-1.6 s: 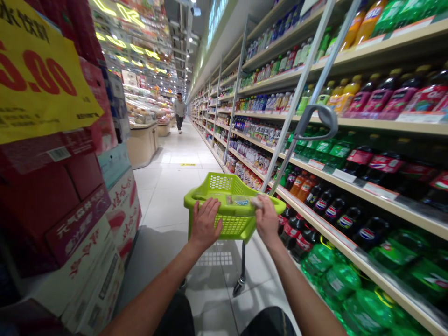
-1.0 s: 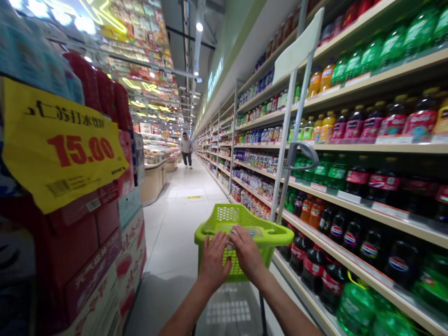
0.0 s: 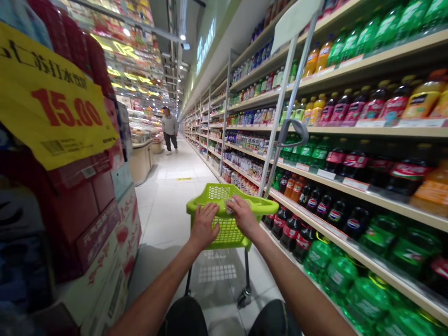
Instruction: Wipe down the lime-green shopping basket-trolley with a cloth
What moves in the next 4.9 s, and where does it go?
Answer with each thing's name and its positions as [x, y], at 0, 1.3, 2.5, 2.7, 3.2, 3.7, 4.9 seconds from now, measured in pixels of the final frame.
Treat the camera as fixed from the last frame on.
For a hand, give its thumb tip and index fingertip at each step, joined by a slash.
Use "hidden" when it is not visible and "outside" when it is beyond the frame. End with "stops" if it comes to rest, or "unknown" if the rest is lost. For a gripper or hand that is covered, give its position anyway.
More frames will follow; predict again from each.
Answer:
lime-green shopping trolley: [224, 216] [228, 224] [238, 229] [237, 226] [233, 224] [227, 230] [236, 237]
crumpled whitish cloth: [230, 205] [237, 207] [257, 207] [244, 209] [264, 210] [264, 220] [296, 221]
left hand: [216, 223]/[221, 208] [217, 229]/[218, 210] [226, 229]/[226, 215] [227, 224]/[227, 212] [250, 235]/[246, 219] [244, 245]/[244, 221] [238, 252]/[236, 226]
right hand: [241, 209]/[232, 203] [239, 214]/[235, 206] [258, 213]/[251, 207] [246, 218]/[239, 213] [269, 215]/[262, 210] [265, 231]/[257, 222] [294, 236]/[284, 227]

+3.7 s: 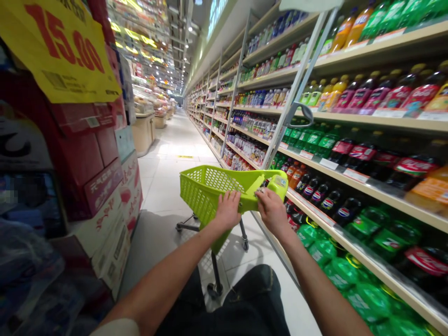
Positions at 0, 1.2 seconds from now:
lime-green shopping trolley: [224, 198] [232, 206]
crumpled whitish cloth: [261, 191] [291, 197]
left hand: [239, 213]/[241, 192] [231, 220]/[233, 198]
right hand: [260, 201]/[254, 193] [286, 209]/[279, 200]

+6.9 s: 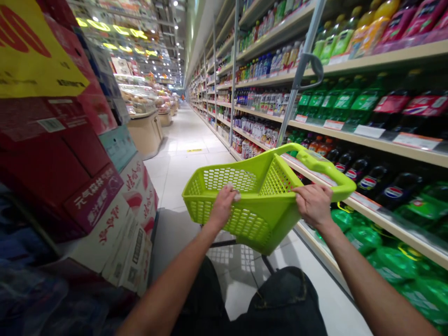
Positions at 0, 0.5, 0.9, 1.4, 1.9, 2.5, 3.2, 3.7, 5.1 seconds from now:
crumpled whitish cloth: [234, 194] [230, 199] [231, 197] [226, 196] [225, 196] [216, 198] [224, 199] [270, 195] [291, 221]
left hand: [231, 200]/[239, 194] [222, 205]/[230, 197] [224, 207]/[233, 199] [226, 208]/[234, 199] [224, 207]/[232, 198] [211, 205]/[219, 196] [219, 204]/[221, 195] [223, 199]/[218, 187] [224, 212]/[222, 197]
right hand: [297, 193]/[292, 193] [305, 194]/[299, 194] [304, 194]/[299, 193] [309, 196]/[303, 195] [308, 197]/[303, 195] [312, 195]/[306, 194] [306, 195]/[301, 190] [280, 203]/[274, 188] [299, 228]/[294, 210]

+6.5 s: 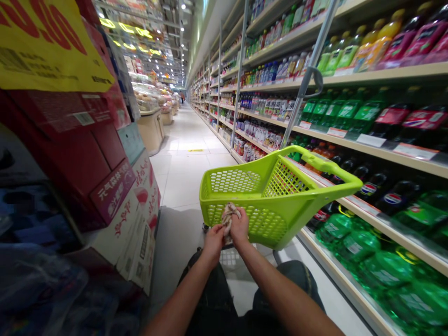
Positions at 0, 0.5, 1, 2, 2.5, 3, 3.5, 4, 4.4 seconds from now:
crumpled whitish cloth: [230, 218] [204, 219] [221, 223] [257, 202] [267, 203] [276, 224] [285, 219] [300, 213] [294, 212]
left hand: [230, 225]/[229, 225] [215, 222]/[219, 221] [205, 214]/[213, 199] [232, 216]/[237, 197] [247, 218]/[253, 200] [253, 220]/[259, 202] [252, 221]/[258, 204] stops
right hand: [232, 213]/[231, 209] [208, 226]/[203, 216] [224, 227]/[217, 222] [261, 218]/[252, 210] [272, 218]/[263, 210] [280, 233]/[272, 226] [292, 227]/[283, 216] [311, 223]/[301, 209] [303, 218]/[298, 205]

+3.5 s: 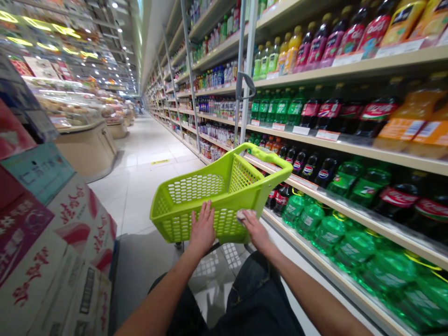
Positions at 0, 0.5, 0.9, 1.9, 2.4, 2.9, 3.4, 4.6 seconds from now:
crumpled whitish cloth: [242, 216] [252, 207] [247, 207] [194, 229] [162, 225] [194, 218] [205, 227] [239, 221]
left hand: [209, 228]/[214, 209] [211, 228]/[214, 211] [210, 227]/[215, 211] [160, 234]/[162, 214] [147, 241]/[157, 219] [152, 240]/[157, 220] [173, 231]/[179, 211] [209, 223]/[214, 204]
right hand: [248, 222]/[239, 214] [262, 213]/[252, 203] [255, 211]/[248, 201] [200, 234]/[188, 230] [168, 239]/[158, 235] [201, 230]/[189, 227] [210, 232]/[201, 228] [243, 225]/[235, 219]

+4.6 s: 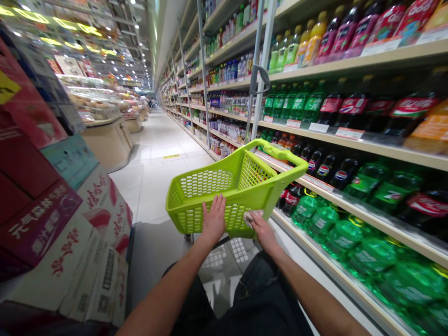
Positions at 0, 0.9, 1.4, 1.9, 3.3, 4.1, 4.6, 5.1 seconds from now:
lime-green shopping trolley: [229, 191] [225, 191] [225, 193] [226, 192] [229, 184] [227, 179] stops
crumpled whitish cloth: [249, 217] [258, 177] [234, 190] [220, 197] [188, 199] [217, 186] [210, 188] [214, 208]
left hand: [220, 217]/[225, 198] [210, 217]/[214, 197] [206, 220]/[209, 199] [203, 220]/[205, 200] [204, 200]/[207, 189] [211, 194]/[210, 181] [203, 199]/[203, 190] [196, 195]/[201, 197]
right hand: [253, 222]/[245, 215] [266, 185]/[257, 176] [241, 194]/[232, 189] [224, 199]/[217, 194] [228, 197]/[220, 187] [218, 192]/[215, 188] [217, 183]/[214, 184] [225, 196]/[221, 196]

